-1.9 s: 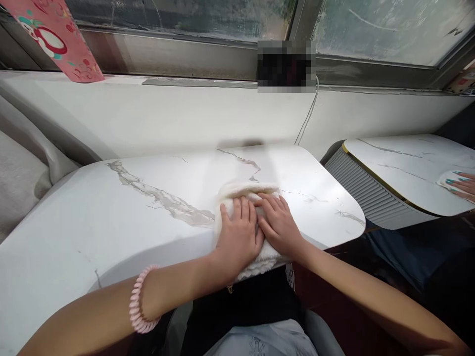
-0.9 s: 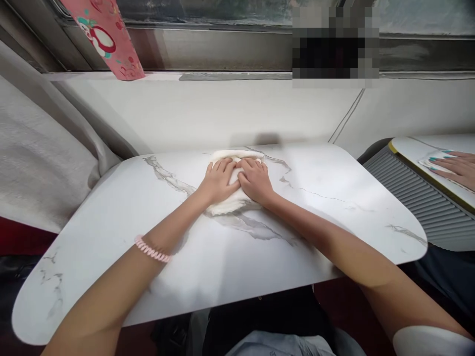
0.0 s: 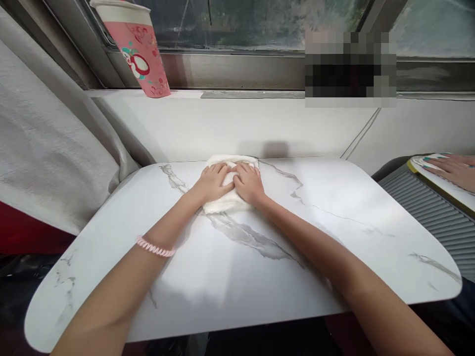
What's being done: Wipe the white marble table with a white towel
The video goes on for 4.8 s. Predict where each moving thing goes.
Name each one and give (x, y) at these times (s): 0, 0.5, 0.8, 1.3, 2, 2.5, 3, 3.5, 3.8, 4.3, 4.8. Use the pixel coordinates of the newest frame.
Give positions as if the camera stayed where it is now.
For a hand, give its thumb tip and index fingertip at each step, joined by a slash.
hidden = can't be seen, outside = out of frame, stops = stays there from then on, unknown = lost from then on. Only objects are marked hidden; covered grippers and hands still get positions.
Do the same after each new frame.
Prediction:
white towel: (229, 184) (218, 255) (203, 270) (183, 202) (185, 179) (119, 243) (119, 307) (197, 191) (216, 181) (212, 209) (208, 272)
left hand: (235, 183)/(232, 176) (224, 235)/(221, 234) (202, 236)/(205, 239) (182, 182)/(187, 180) (179, 164)/(184, 164) (112, 220)/(121, 214) (108, 270)/(116, 253) (195, 173)/(196, 171) (211, 164)/(212, 163) (208, 192)/(211, 186) (201, 245)/(204, 229)
right hand: (237, 176)/(230, 173) (229, 225)/(226, 227) (204, 240)/(206, 232) (184, 190)/(184, 182) (180, 170)/(183, 163) (111, 235)/(120, 220) (112, 285)/(114, 269) (199, 182)/(195, 176) (216, 173)/(212, 167) (214, 200)/(208, 191) (208, 259)/(199, 241)

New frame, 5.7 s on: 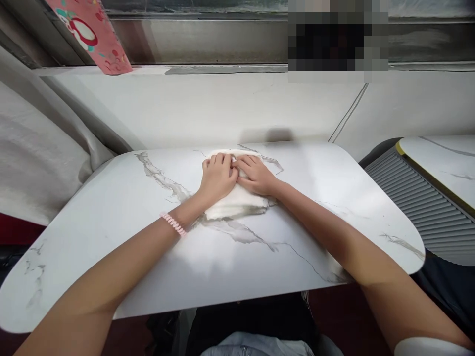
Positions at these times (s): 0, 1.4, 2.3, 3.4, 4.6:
white towel: (235, 185) (270, 230) (292, 177) (291, 160) (369, 218)
left hand: (233, 168)/(234, 166) (272, 210)/(265, 197) (294, 165)/(291, 159) (295, 149)/(290, 141) (380, 205)/(365, 185)
right hand: (237, 178)/(230, 169) (278, 226)/(262, 204) (296, 166)/(286, 161) (299, 142)/(294, 138) (377, 193)/(364, 180)

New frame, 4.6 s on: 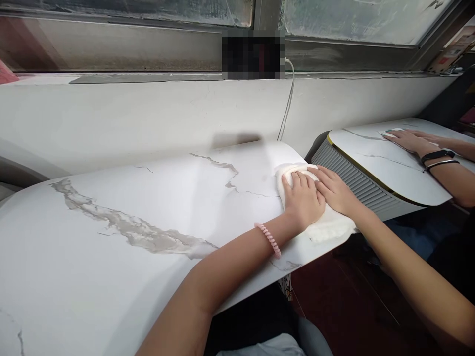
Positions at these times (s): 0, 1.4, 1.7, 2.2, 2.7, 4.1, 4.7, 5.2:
white towel: (313, 203) (268, 158) (270, 162) (296, 186) (316, 231) (230, 168) (230, 197) (227, 254)
left hand: (317, 190)/(306, 175) (271, 145)/(265, 140) (273, 150)/(266, 144) (301, 177)/(288, 165) (320, 219)/(308, 200) (231, 157)/(226, 150) (230, 185)/(222, 173) (228, 238)/(220, 210)
right hand: (315, 180)/(306, 170) (273, 142)/(267, 137) (275, 147)/(269, 141) (299, 169)/(291, 161) (318, 204)/(309, 190) (233, 150)/(231, 145) (232, 175)/(228, 166) (231, 220)/(226, 203)

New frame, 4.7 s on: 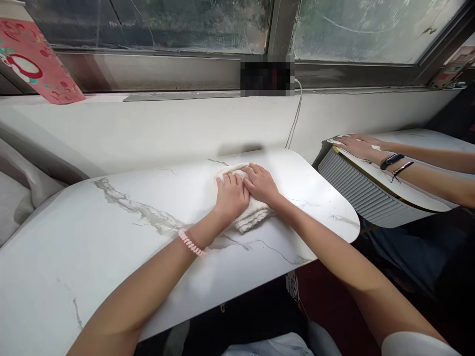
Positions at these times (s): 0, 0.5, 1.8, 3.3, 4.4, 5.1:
white towel: (243, 198) (242, 248) (188, 185) (150, 297) (142, 192) (117, 232)
left hand: (244, 187)/(236, 175) (243, 233)/(235, 208) (185, 172)/(186, 163) (151, 278)/(154, 242) (138, 183)/(145, 172) (111, 224)/(120, 205)
right hand: (246, 177)/(242, 170) (246, 216)/(240, 202) (191, 165)/(191, 161) (144, 270)/(147, 239) (136, 177)/(140, 169) (111, 219)/(114, 202)

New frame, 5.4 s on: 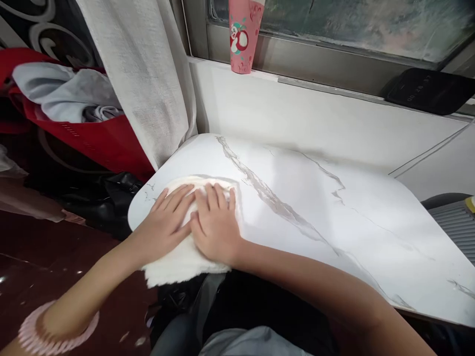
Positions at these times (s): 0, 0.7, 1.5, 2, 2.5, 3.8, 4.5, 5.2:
white towel: (194, 230) (198, 163) (215, 158) (209, 218) (243, 196) (286, 235) (308, 181) (317, 181)
left hand: (193, 219)/(200, 194) (203, 156)/(206, 145) (214, 149)/(218, 143) (210, 205)/(211, 186) (244, 186)/(240, 172) (287, 222)/(287, 199) (314, 175)/(313, 165) (323, 174)/(321, 163)
right hand: (192, 212)/(196, 190) (203, 149)/(203, 143) (216, 146)/(216, 144) (212, 204)/(210, 189) (248, 182)/(240, 175) (294, 222)/(285, 203) (317, 172)/(310, 166) (328, 173)/(319, 165)

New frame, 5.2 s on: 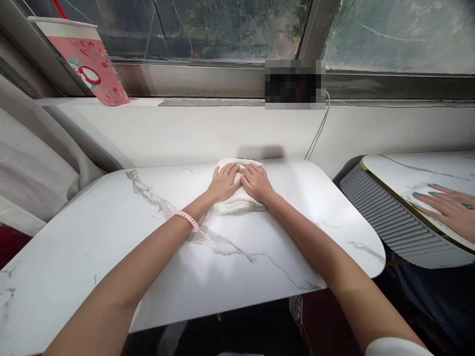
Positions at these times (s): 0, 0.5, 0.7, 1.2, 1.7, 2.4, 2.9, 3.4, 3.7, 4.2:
white towel: (240, 187) (273, 240) (285, 238) (276, 182) (276, 174) (335, 221) (334, 218) (301, 177) (295, 173) (302, 192)
left hand: (241, 179)/(240, 168) (274, 227)/(268, 206) (289, 225)/(282, 205) (280, 174)/(277, 166) (278, 165)/(275, 159) (343, 214)/(329, 196) (340, 208)/(329, 192) (303, 168)/(299, 162) (298, 165)/(294, 159) (303, 183)/(296, 173)
right hand: (244, 177)/(238, 171) (273, 225)/(263, 212) (289, 221)/(280, 211) (280, 171)/(274, 169) (278, 161)/(274, 161) (342, 210)/(330, 202) (339, 204)/(329, 197) (304, 166)/(298, 163) (298, 163)/(292, 161) (303, 181)/(296, 177)

